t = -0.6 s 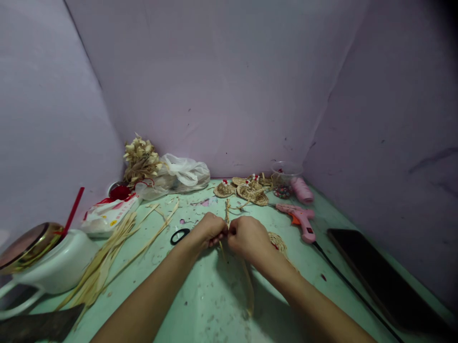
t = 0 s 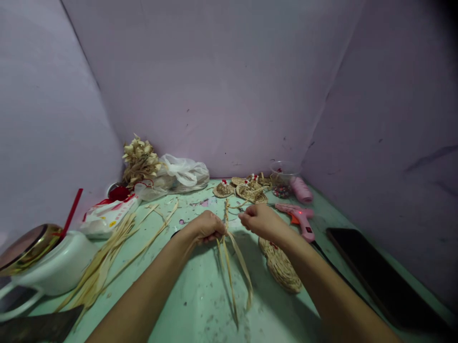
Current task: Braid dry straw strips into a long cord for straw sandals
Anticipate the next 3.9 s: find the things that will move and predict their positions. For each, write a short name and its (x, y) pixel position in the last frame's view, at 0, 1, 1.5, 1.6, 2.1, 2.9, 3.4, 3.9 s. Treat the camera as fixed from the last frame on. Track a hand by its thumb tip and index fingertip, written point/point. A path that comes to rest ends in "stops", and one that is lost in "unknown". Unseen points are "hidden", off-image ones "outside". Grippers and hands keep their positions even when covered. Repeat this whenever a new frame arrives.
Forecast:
dry straw strip: (157, 234) (156, 229) hidden hidden hidden (160, 227) (196, 266) (200, 261)
left hand: (226, 232)/(224, 234) (183, 206)/(185, 208) unknown
right hand: (237, 222)/(241, 231) (229, 237)/(232, 239) stops

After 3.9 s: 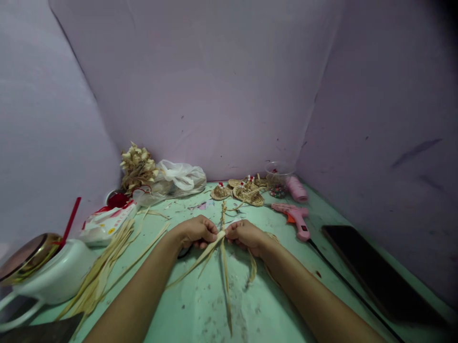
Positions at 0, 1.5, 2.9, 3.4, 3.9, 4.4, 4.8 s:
dry straw strip: (197, 263) (208, 269) (215, 273) (216, 276) (225, 276) (243, 278) (257, 276)
left hand: (216, 240)/(215, 239) (219, 237)/(218, 237) (221, 238)/(224, 242) (219, 240)/(222, 244) (221, 234)/(222, 238) (226, 236)/(223, 241) (226, 240)/(227, 241)

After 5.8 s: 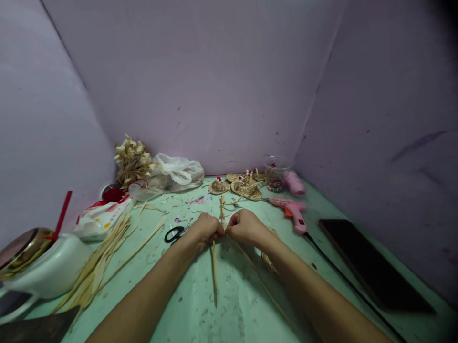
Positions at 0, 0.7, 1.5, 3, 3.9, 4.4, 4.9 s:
dry straw strip: (256, 272) (246, 266) (239, 276) (248, 281) (243, 282) (251, 287) (259, 281)
left hand: (222, 233)/(218, 230) (217, 233)/(215, 233) (220, 237)/(219, 237) (221, 234)/(219, 234) (217, 239)/(216, 242) (228, 248)/(227, 249) (224, 235)/(226, 240)
right hand: (230, 232)/(229, 235) (225, 229)/(227, 236) (221, 240)/(222, 241) (230, 252)/(234, 253) (224, 237)/(223, 240) stops

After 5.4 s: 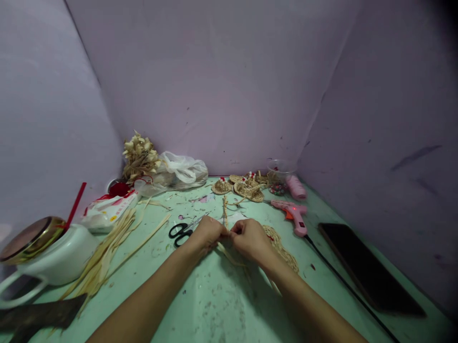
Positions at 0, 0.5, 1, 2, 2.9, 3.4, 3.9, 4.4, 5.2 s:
dry straw strip: (247, 282) (235, 286) (231, 286) (226, 288) (222, 289) (218, 291) (192, 277) (210, 293) (258, 286)
left hand: (226, 235)/(222, 235) (225, 235)/(223, 234) (222, 237)/(223, 239) (227, 232)/(229, 236) (224, 238)/(222, 239) (225, 238)/(225, 239) (223, 241)/(221, 244) (227, 251)/(227, 253) (226, 241)/(225, 244)
right hand: (232, 236)/(230, 240) (230, 232)/(233, 241) (228, 238)/(231, 241) (230, 239)/(229, 239) (226, 244)/(226, 246) (228, 235)/(227, 239) (229, 241)/(231, 244) stops

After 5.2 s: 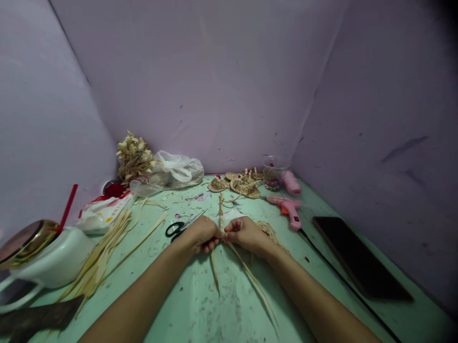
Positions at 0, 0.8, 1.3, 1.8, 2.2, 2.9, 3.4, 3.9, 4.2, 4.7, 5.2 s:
dry straw strip: (254, 280) (256, 287) (267, 278) (260, 281) (263, 273) (263, 260) hidden hidden hidden hidden (208, 280)
left hand: (222, 237)/(222, 241) (221, 237)/(218, 239) (221, 238)/(221, 240) (225, 249)/(224, 253) (223, 234)/(224, 237) (218, 240)/(220, 243) stops
right hand: (226, 239)/(225, 237) (223, 244)/(228, 250) (223, 238)/(224, 241) (228, 240)/(225, 241) (225, 239)/(225, 241) (228, 232)/(227, 245) (230, 241)/(231, 247) (231, 241)/(232, 243) (226, 240)/(228, 242) (231, 250)/(227, 253) (226, 244)/(224, 240)

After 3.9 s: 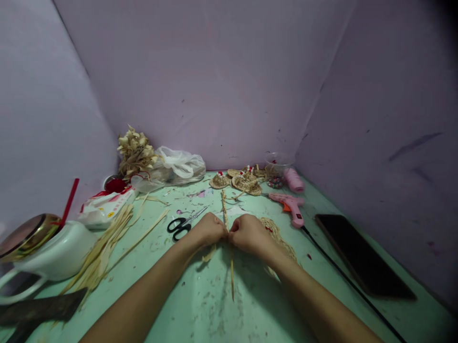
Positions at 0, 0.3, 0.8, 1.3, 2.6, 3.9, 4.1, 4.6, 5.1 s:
dry straw strip: hidden hidden hidden (210, 275) (218, 282) stops
dry straw strip: (137, 243) (137, 243) (137, 243) (137, 243) (137, 243) hidden hidden (195, 251) (186, 282)
right hand: (233, 237)/(233, 239) (227, 236)/(230, 238) (233, 246)/(229, 249) (228, 240)/(226, 236) (227, 237)/(227, 238) stops

